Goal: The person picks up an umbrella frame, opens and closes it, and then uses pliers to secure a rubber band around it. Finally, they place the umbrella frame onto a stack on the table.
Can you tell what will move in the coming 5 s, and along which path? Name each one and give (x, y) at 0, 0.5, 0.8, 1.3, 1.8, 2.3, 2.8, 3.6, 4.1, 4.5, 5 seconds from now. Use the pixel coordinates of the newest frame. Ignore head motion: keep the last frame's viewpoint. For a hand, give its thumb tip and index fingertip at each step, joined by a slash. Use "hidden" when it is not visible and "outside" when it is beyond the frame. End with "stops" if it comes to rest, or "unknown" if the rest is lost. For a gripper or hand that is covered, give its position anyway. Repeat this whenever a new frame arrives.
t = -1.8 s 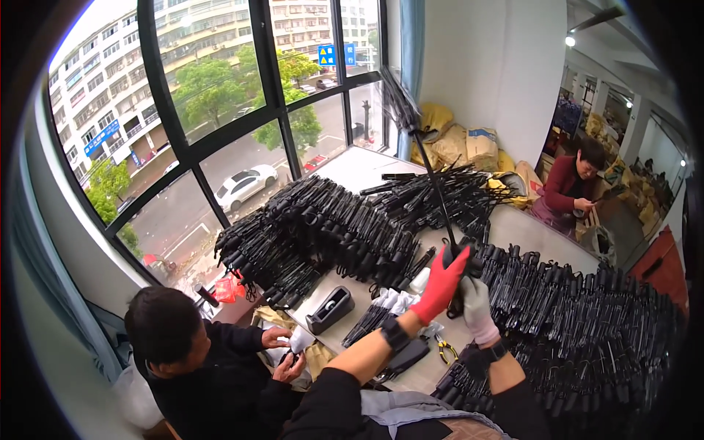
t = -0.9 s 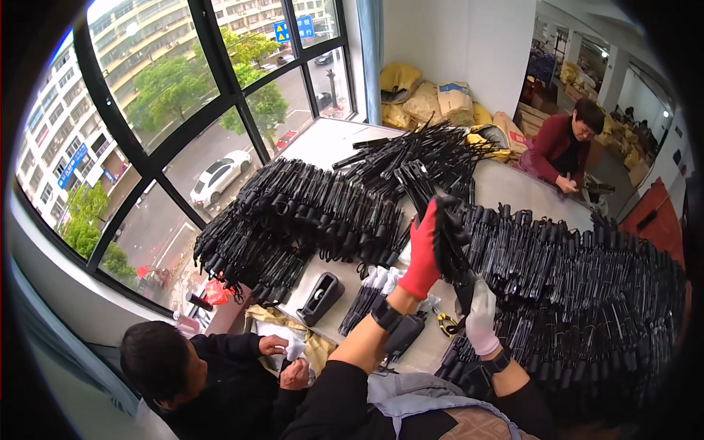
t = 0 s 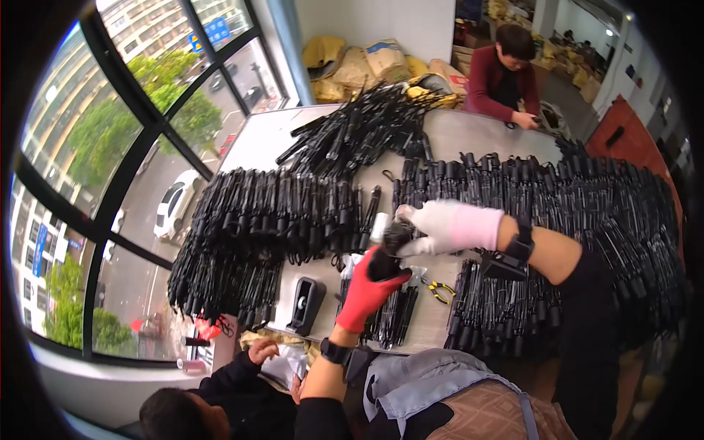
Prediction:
black folding umbrella frame: (387, 255) (374, 317) (377, 319) (417, 287) (437, 291) (432, 293) (296, 270) hidden hidden hidden hidden
black folding umbrella frame: hidden hidden hidden hidden hidden hidden hidden hidden (460, 217) (437, 211) (448, 233)
yellow-handled pliers: (437, 288) (436, 278) (448, 288) (472, 313) (497, 228) (482, 224) (452, 279) (436, 292) stops
left hand: (406, 268)/(397, 254) (379, 306)/(382, 307) (382, 304)/(387, 300) (430, 287)/(433, 276) (455, 299)/(452, 285) (451, 297)/(447, 285) (299, 269)/(298, 265) (377, 248)/(372, 229) (479, 215)/(477, 204) (396, 170)/(410, 165) (438, 213)/(456, 197)
right hand: (405, 246)/(407, 222) (437, 285)/(442, 276) (438, 278)/(439, 277) (468, 327)/(468, 326) (512, 231)/(504, 222) (489, 226)/(484, 219) (451, 289)/(454, 286) (507, 188)/(512, 191) (485, 246)/(482, 239) (448, 267)/(450, 266) (472, 277)/(451, 293)

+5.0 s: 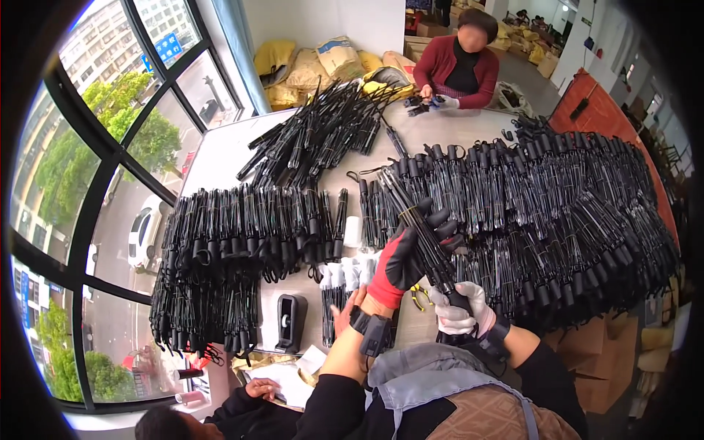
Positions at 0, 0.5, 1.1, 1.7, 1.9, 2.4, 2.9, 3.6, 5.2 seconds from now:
black folding umbrella frame: (425, 244) (432, 254) (429, 269) (387, 280) (380, 251) (386, 244) (408, 177) (372, 183) (381, 187)
left hand: (412, 225)/(429, 205) (452, 251)/(434, 231) (449, 272)/(426, 239) (399, 289)/(399, 261) (396, 241)/(398, 236) (388, 220)/(390, 209) (360, 215)/(357, 198) (379, 170)/(401, 164) (338, 142)/(354, 154)
right hand: (456, 285)/(436, 303) (451, 238)/(447, 224) (447, 254)/(444, 243) (452, 276)/(451, 280) (521, 217)/(511, 224) (437, 281)/(429, 267) (434, 213)/(427, 218) (416, 240)/(402, 241) (437, 243)/(421, 233)

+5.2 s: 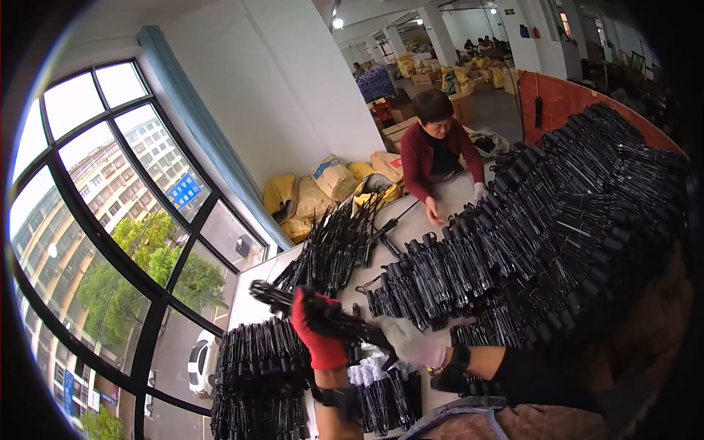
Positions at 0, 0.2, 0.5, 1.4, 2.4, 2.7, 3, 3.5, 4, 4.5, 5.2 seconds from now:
black folding umbrella frame: (319, 313) (304, 318) (302, 288) (296, 327) (359, 348) (356, 361) (367, 404) (379, 418) (384, 401) (378, 410) (378, 412)
yellow-handled pliers: (433, 373) (433, 373) (433, 373) (433, 373) (433, 373) (433, 373) (433, 373) (441, 376) (415, 382) (423, 408) (419, 416)
left hand: (279, 296)/(293, 299) (282, 298)/(295, 292) (287, 310)/(314, 295) (213, 311)/(242, 279) (372, 352)/(361, 343) (369, 368)/(356, 358) (367, 390)/(364, 387) (382, 410)/(380, 405) (398, 400)/(387, 392) (391, 404)/(382, 402) (388, 405)/(379, 404)
right hand: (381, 338)/(371, 333) (355, 340)/(351, 345) (337, 329)/(337, 331) (450, 355)/(447, 366) (364, 327)/(351, 304) (371, 360)/(371, 349) (423, 366)/(428, 353) (438, 380)/(440, 380) (422, 379)/(418, 373) (441, 407)/(439, 398) (441, 417)/(439, 405)

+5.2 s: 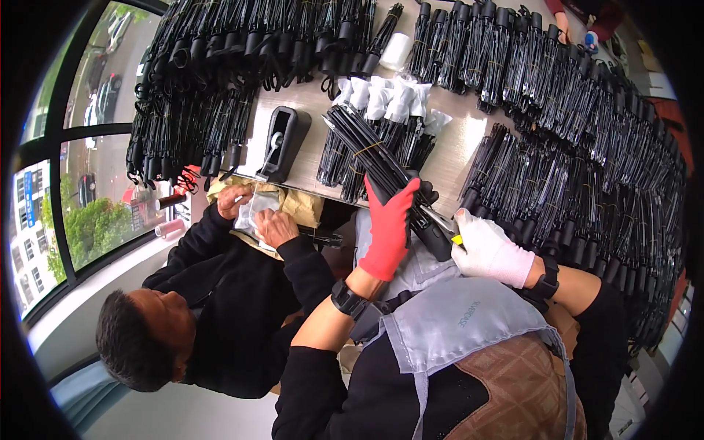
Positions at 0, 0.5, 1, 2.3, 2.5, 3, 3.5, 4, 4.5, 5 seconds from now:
black folding umbrella frame: (391, 181) (396, 181) (344, 159) hidden hidden hidden hidden hidden hidden hidden
black folding umbrella frame: hidden hidden hidden (539, 64) (494, 65) (436, 80) (462, 117) (461, 125) (446, 167) (469, 35)
yellow-handled pliers: (454, 235) (456, 239) (473, 170) (456, 165) stops
left hand: (415, 182)/(397, 168) (428, 186)/(390, 165) (345, 147)/(341, 141) (526, 76)/(535, 44) (520, 42)/(502, 28) (448, 69)/(451, 64) (480, 129)/(458, 89) (475, 142)/(453, 108) (466, 181)/(466, 161) (510, 16)/(510, 22)
right hand: (459, 243)/(464, 222) (467, 248)/(470, 229) (464, 163)/(465, 164) (576, 84)/(546, 75) (501, 148)/(497, 130) (498, 127)/(498, 111) (483, 110)/(480, 80) (478, 130)/(482, 115) (568, 160)/(555, 173) (530, 152)/(520, 129)

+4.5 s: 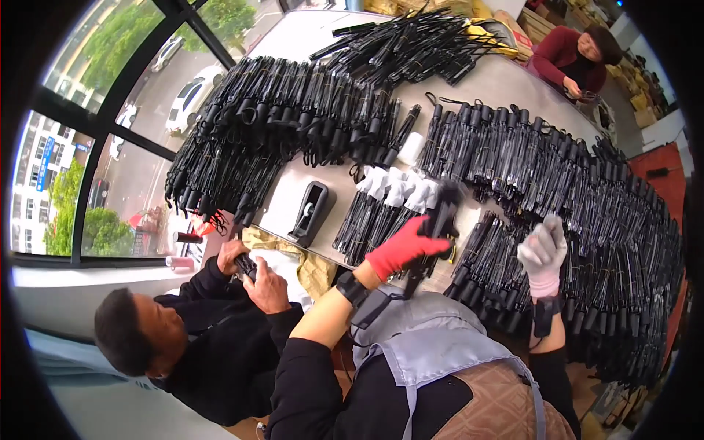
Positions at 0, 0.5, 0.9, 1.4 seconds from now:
black folding umbrella frame: (433, 236) (447, 146) (467, 113) outside
left hand: (447, 244)/(449, 233) (468, 132)/(474, 132) (479, 91)/(488, 101) (509, 82)/(500, 89)
right hand: (524, 223)/(515, 233) (483, 215)/(481, 204) (487, 186)/(470, 192) (484, 126)/(472, 110)

